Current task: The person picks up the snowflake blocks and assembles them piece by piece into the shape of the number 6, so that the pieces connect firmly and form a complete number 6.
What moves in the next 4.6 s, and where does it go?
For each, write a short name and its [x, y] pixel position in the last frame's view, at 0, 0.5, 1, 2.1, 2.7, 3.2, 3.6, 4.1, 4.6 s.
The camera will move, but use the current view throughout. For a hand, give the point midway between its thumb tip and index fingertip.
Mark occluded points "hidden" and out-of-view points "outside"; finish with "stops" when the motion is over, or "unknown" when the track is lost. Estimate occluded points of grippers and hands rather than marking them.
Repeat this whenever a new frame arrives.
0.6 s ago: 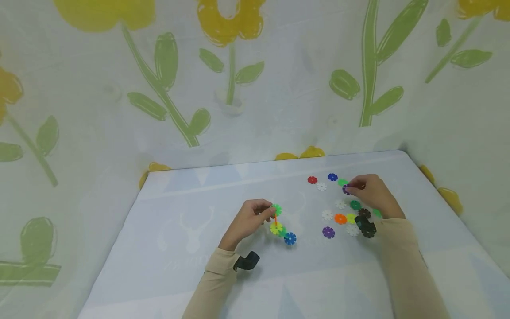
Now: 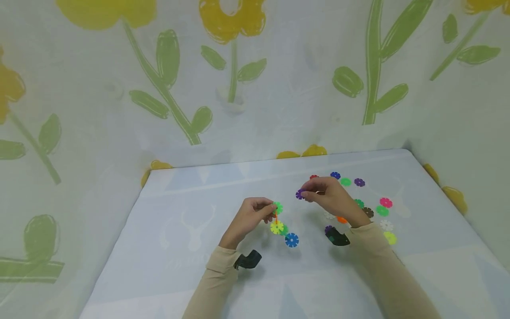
multicolored snowflake block chain: [280, 226] [280, 227] [278, 229] [280, 236] [277, 232] [275, 230] [273, 229] stops
purple snowflake block: [300, 194] [288, 202] [284, 205] hidden [281, 206] [279, 206] [277, 204] stops
pink snowflake block: [386, 203] [386, 203] [386, 203] [386, 203] [387, 202] [387, 202] [386, 201] [382, 200] [323, 183]
right hand: [301, 195] [287, 203] [285, 206] [281, 211] [351, 170] [393, 193] [391, 203] [383, 199] [324, 179]

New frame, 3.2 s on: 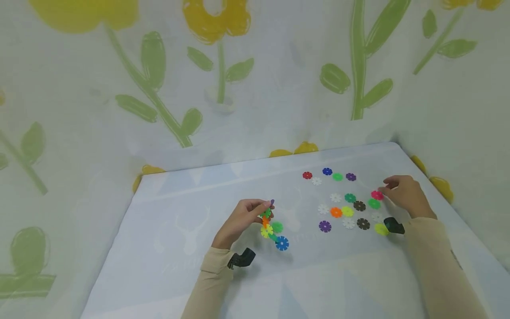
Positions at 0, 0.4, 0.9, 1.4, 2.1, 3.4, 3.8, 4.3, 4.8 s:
purple snowflake block: [272, 204] [269, 202] [267, 201] [266, 201] [268, 202] hidden hidden [267, 218] [265, 220]
pink snowflake block: [377, 195] [376, 194] [372, 193] [314, 179] [279, 191] [272, 199] [272, 202] [267, 208] [265, 209]
right hand: [383, 187] [381, 196] [374, 192] [316, 176] [278, 190] [270, 199] [271, 202] [270, 204] [296, 186]

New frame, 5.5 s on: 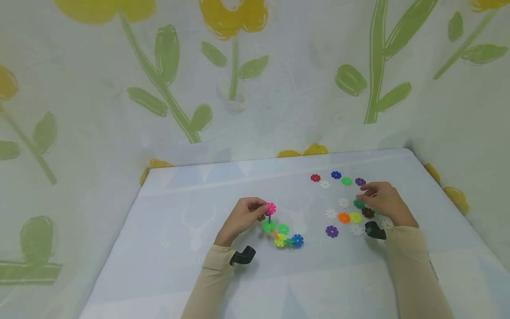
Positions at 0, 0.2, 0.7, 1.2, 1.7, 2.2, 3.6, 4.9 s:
dark green snowflake block: [359, 204] [359, 203] [355, 200] [314, 187] [286, 196] [281, 201] [281, 208] [274, 204]
right hand: [359, 195] [362, 203] [355, 200] [315, 187] [286, 198] [280, 201] [278, 210] [341, 193]

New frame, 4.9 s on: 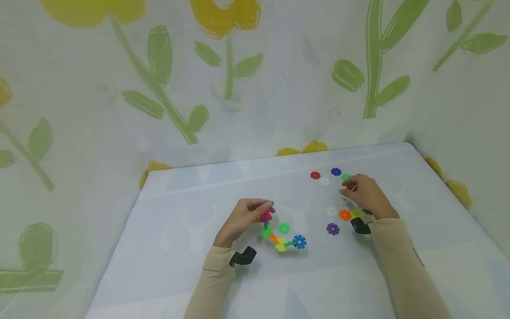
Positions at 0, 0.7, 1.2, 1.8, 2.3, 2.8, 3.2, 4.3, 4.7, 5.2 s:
purple snowflake block: [265, 224] [264, 223] [266, 225] [271, 229] [272, 230] [271, 230] [272, 232] stops
pink snowflake block: [266, 216] [265, 215] [267, 216] [273, 220] [275, 221] [275, 221] [275, 224] [272, 226] stops
dark green snowflake block: [272, 204] [270, 204] [273, 205] [281, 208] [283, 211] [282, 213] [281, 214] [275, 217] stops
white snowflake block: [344, 200] [342, 200] [319, 194] [295, 201] [290, 206] [287, 208] [287, 212] [275, 207] stops
left hand: [271, 206] [270, 206] [273, 207] [280, 210] [282, 212] [281, 214] [283, 216] [276, 209] stops
right hand: [341, 191] [342, 201] [320, 192] [295, 199] [289, 203] [286, 206] [285, 209] [314, 185] [361, 188] [381, 208]

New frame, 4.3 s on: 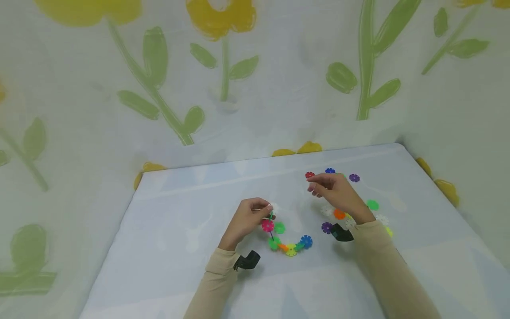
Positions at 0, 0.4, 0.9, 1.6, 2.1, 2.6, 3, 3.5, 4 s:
light green snowflake block: [373, 205] [373, 205] [373, 204] [314, 182] [287, 196] [280, 205] [278, 208] [277, 211] hidden
right hand: [310, 185] [355, 188] [374, 208] [316, 184] [289, 199] [281, 208] [279, 211] [279, 213] [275, 214]

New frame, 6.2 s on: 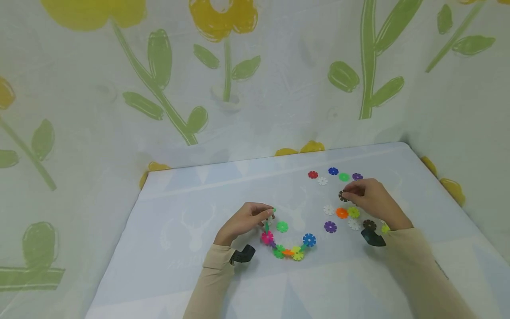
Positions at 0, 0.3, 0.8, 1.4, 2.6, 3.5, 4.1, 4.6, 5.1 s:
dark green snowflake block: [266, 228] [266, 228] [267, 228] [267, 228] [266, 229] [261, 236] stops
white snowflake block: [269, 222] [268, 221] [268, 221] [268, 220] [267, 221] [260, 227] stops
light green snowflake block: [273, 210] [274, 211] [273, 211] hidden hidden [263, 219] stops
brown snowflake block: [343, 196] [316, 186] [289, 196] [279, 204] [276, 208] [267, 213] stops
yellow snowflake block: [354, 213] [354, 213] [354, 213] [354, 213] [354, 213] [354, 213] [353, 212] [334, 201] [297, 189]
right hand: [342, 196] [316, 186] [285, 196] [275, 204] [273, 205] [324, 192] [352, 215] [332, 201] [298, 192]

